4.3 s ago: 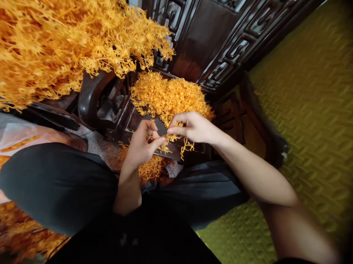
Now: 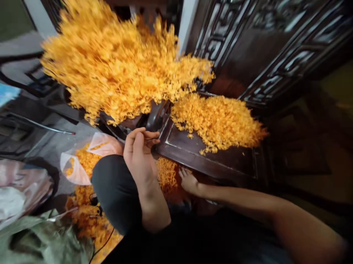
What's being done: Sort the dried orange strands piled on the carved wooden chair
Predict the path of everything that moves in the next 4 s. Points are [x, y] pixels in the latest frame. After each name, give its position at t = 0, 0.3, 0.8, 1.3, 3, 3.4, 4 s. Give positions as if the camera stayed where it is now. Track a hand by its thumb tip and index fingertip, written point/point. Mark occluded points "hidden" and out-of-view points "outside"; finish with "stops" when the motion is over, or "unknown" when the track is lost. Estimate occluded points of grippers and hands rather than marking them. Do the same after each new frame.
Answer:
bunch of branching orange strands: hidden hidden hidden hidden outside [273, 92] [255, 129]
left hand: [139, 131]/[143, 129] outside [144, 67]/[139, 71] [120, 70]/[121, 67] [126, 79]/[109, 38] [167, 91]/[166, 68] [260, 112]/[253, 104]

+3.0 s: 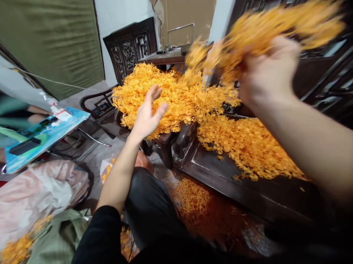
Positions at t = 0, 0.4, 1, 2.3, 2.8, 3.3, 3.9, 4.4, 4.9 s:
bunch of branching orange strands: [265, 33] [315, 118] [306, 155] [289, 157] [305, 170] [320, 181] [269, 171] [281, 177] [283, 171]
left hand: [172, 108]/[163, 86] [202, 116]/[202, 101] [307, 136]/[297, 129] [247, 137]/[270, 131] [287, 159]/[285, 151] [295, 165]/[291, 155] [257, 165]/[269, 168] [279, 165]/[277, 165] [271, 143]/[263, 144]
right hand: [226, 53]/[219, 48] [292, 125]/[275, 113] outside [314, 148]/[309, 152] [322, 144]/[300, 143] [299, 148]/[295, 149] [321, 166]/[303, 160] [296, 176]/[281, 163] [301, 162]/[281, 153]

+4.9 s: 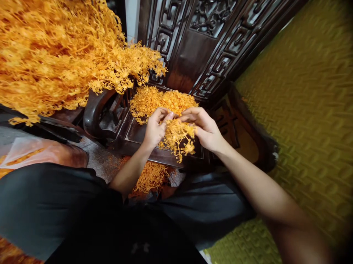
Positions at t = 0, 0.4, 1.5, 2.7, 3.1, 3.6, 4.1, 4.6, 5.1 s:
bunch of branching orange strands: [179, 136] [178, 141] [171, 152] [175, 148] [180, 149] [186, 148] [190, 147] [173, 137] [171, 126]
left hand: [173, 113]/[170, 115] [173, 117]/[170, 119] [163, 118]/[166, 118] [172, 117]/[167, 123] [162, 112]/[159, 119] [176, 132]/[191, 116] [181, 151]/[183, 132] [167, 139]/[171, 125] [173, 129]/[173, 133]
right hand: [187, 127]/[178, 122] [174, 125]/[184, 127] [162, 133]/[156, 118] [170, 144]/[169, 145] [168, 148]/[167, 146] unknown

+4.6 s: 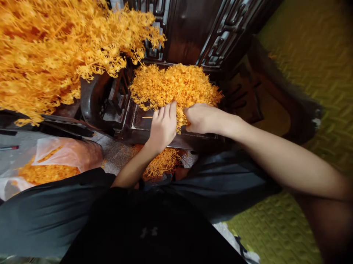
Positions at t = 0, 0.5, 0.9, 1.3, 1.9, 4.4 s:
bunch of branching orange strands: [180, 119] [177, 107] [179, 103] [183, 104] [187, 111] [179, 106]
left hand: [173, 122]/[176, 105] [179, 111]/[180, 115] [187, 108]/[185, 115] [187, 110]/[181, 122] [193, 124]/[180, 133] [182, 115]/[175, 125]
right hand: [188, 127]/[189, 124] [210, 75]/[208, 64] [196, 98]/[192, 91] [241, 51]/[242, 56] [216, 51]/[217, 63] [212, 73]/[207, 87]

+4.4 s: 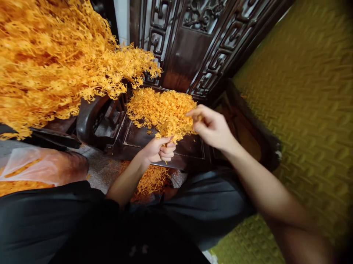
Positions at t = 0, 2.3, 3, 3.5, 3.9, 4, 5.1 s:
bunch of branching orange strands: [170, 129] [178, 139] [176, 136] [178, 139] [170, 130] [169, 130] [168, 128]
left hand: [173, 136]/[167, 146] [175, 146]/[174, 149] [174, 141]/[174, 147] [173, 141]/[174, 146] [171, 134]/[169, 139] [170, 133]/[169, 137] [169, 126]/[163, 134]
right hand: [197, 111]/[195, 118] [187, 116]/[183, 115] [201, 103]/[202, 108] [175, 132]/[186, 131] unknown

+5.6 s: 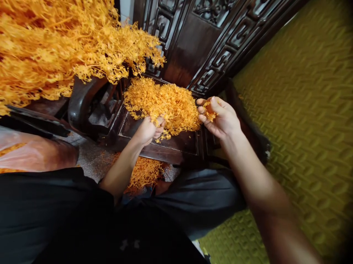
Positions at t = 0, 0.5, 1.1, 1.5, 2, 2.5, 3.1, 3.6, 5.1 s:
bunch of branching orange strands: [163, 120] [149, 107] [163, 119] [166, 124] [165, 118] [165, 116] [166, 114] [173, 127] [179, 122]
small handful of orange florets: hidden hidden hidden hidden [209, 108] [193, 115] [216, 114] hidden [212, 124]
left hand: [166, 116]/[161, 125] [156, 106]/[152, 115] [166, 117]/[165, 126] unknown
right hand: [210, 97]/[206, 104] [183, 102]/[180, 114] [169, 126]/[169, 111] [171, 126]/[173, 122] [197, 106]/[203, 107] [180, 113]/[185, 119] [202, 110]/[195, 112] [169, 142]/[175, 131] [197, 122]/[193, 119]

